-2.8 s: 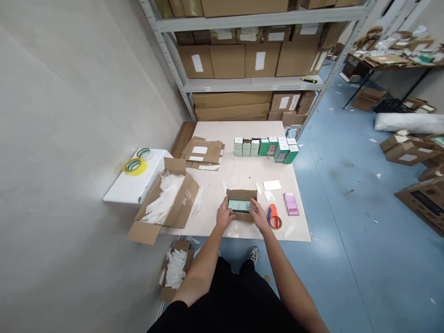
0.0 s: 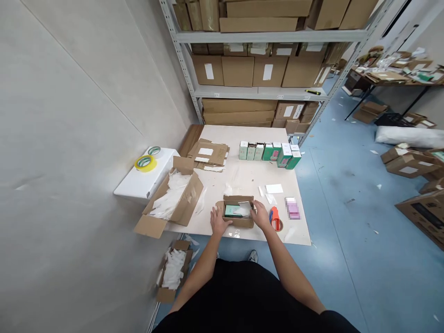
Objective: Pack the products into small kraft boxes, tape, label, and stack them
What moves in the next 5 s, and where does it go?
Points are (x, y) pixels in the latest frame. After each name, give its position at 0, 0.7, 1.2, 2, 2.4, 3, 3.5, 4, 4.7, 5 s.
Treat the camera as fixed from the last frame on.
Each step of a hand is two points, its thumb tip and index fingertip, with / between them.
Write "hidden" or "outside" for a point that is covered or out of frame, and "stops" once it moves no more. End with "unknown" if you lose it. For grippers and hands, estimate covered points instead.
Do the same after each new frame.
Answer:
left hand: (230, 221)/(220, 207) (229, 223)/(224, 206) (228, 230)/(230, 209) (226, 216)/(227, 206) (227, 199)/(226, 192) (225, 207)/(229, 202) (226, 202)/(227, 203) (225, 205)/(228, 204) (229, 203)/(230, 203) (230, 208)/(232, 208)
right hand: (252, 210)/(251, 201) (250, 224)/(255, 210) (243, 226)/(250, 211) (249, 219)/(255, 221) (250, 222)/(252, 222) (249, 220)/(251, 218) (247, 216)/(251, 210) (248, 217)/(247, 210) (248, 210)/(248, 207) (248, 210)/(248, 207)

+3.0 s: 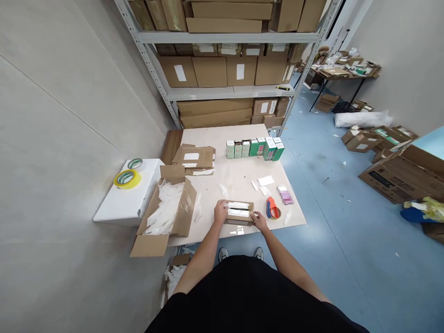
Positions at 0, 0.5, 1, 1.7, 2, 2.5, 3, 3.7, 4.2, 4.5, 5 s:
orange and blue tape dispenser: (273, 209) (273, 209) (273, 209) (273, 209) (273, 209) (273, 209) (273, 209) (271, 210) (270, 210) (269, 207) (251, 203)
left hand: (225, 207)/(229, 201) (227, 202)/(228, 203) (226, 205)/(229, 204) (229, 202)/(230, 202) (231, 207)/(233, 206) (226, 206)/(223, 203) (229, 213)/(229, 204) (237, 218)/(230, 205) (240, 218)/(233, 205) (239, 215)/(234, 202) (242, 212)/(236, 199)
right hand: (251, 214)/(252, 213) (249, 210)/(251, 204) (250, 211)/(247, 205) (249, 204)/(248, 202) (249, 204)/(248, 202) (249, 211)/(249, 208) (251, 213)/(250, 207) unknown

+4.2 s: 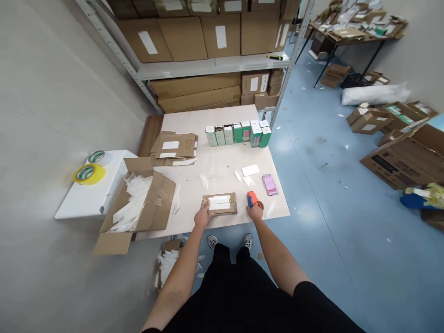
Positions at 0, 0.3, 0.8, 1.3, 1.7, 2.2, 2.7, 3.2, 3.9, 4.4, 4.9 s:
orange and blue tape dispenser: (254, 202) (251, 199) (225, 198) (224, 197) (222, 199) (220, 200) (221, 202) (227, 199) stops
left hand: (215, 213)/(209, 200) (215, 210)/(210, 196) (218, 207)/(212, 193) (209, 196)/(211, 188) (213, 190)/(217, 188) (212, 191)/(215, 191) (215, 194)/(216, 194) (206, 190)/(209, 191) (199, 198)/(202, 198) (207, 198)/(206, 197) (214, 212)/(215, 189)
right hand: (248, 208)/(253, 204) (248, 205)/(251, 201) (221, 205)/(222, 196) (219, 205)/(222, 198) (217, 206)/(220, 199) (220, 208)/(219, 199) (222, 209)/(221, 199) (225, 202)/(229, 202) (220, 201)/(228, 200) stops

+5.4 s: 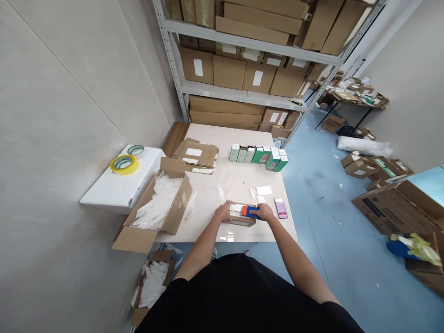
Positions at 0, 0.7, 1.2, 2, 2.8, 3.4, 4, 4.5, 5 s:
small kraft shipping box: (240, 215) (241, 213) (235, 212) (220, 211) (250, 214) (247, 212) (233, 208) (239, 209) (244, 211)
orange and blue tape dispenser: (251, 212) (271, 216) (262, 212) (225, 206) (257, 210) (273, 216) (239, 204) (231, 206) (257, 211)
left hand: (231, 222)/(233, 203) (230, 222)/(232, 203) (222, 222)/(225, 201) (215, 201)/(216, 200) (242, 204)/(244, 205) (240, 202)/(241, 204) (219, 197)/(220, 199) unknown
right hand: (249, 212)/(256, 212) (270, 216)/(277, 217) (259, 212)/(266, 213) (225, 205)/(233, 206) (253, 208)/(260, 209) (271, 216)/(279, 218) (239, 203)/(246, 207) (230, 205)/(238, 203) (255, 210)/(262, 208)

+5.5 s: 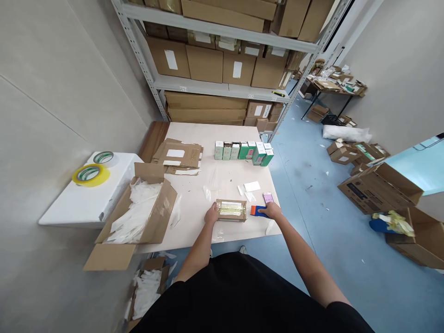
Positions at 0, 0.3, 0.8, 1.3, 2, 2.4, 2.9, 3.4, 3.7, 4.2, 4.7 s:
small kraft shipping box: (231, 210) (225, 209) (212, 209) (227, 209) (229, 207) (227, 208) (227, 206) (229, 209) (228, 195) (225, 191) (225, 192)
orange and blue tape dispenser: (259, 212) (248, 210) (216, 206) (229, 204) (256, 207) (252, 211) (256, 215) stops
left hand: (218, 204)/(216, 203) (210, 204)/(205, 203) (205, 198)/(205, 195) (218, 199)/(217, 196) (223, 198)/(221, 196) (221, 198)/(220, 196) (221, 198)/(221, 197) (224, 202)/(219, 195) (218, 205)/(215, 191) (236, 189)/(235, 181) (248, 192)/(248, 188)
right hand: (259, 210)/(266, 210) (247, 209)/(254, 210) (214, 205)/(222, 205) (227, 204)/(234, 201) (255, 207)/(262, 206) (254, 213)/(255, 211) (257, 216)/(257, 212) unknown

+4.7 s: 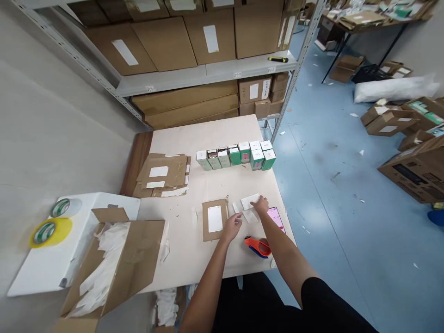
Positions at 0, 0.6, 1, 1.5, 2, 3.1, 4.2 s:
white shipping label: (250, 202) (251, 202) (261, 204) (263, 212) (271, 208) (242, 207) (243, 212)
left hand: (241, 220)/(242, 213) (241, 211)/(243, 202) (253, 203)/(253, 201) (255, 207)/(251, 205) (252, 202)/(249, 192) (240, 221)/(235, 215) (242, 229)/(236, 221)
right hand: (252, 203)/(260, 198) (261, 198)/(260, 200) (273, 202)/(276, 207) (284, 205)/(283, 207) (279, 211)/(277, 206) (263, 225)/(262, 224) (263, 230)/(262, 228)

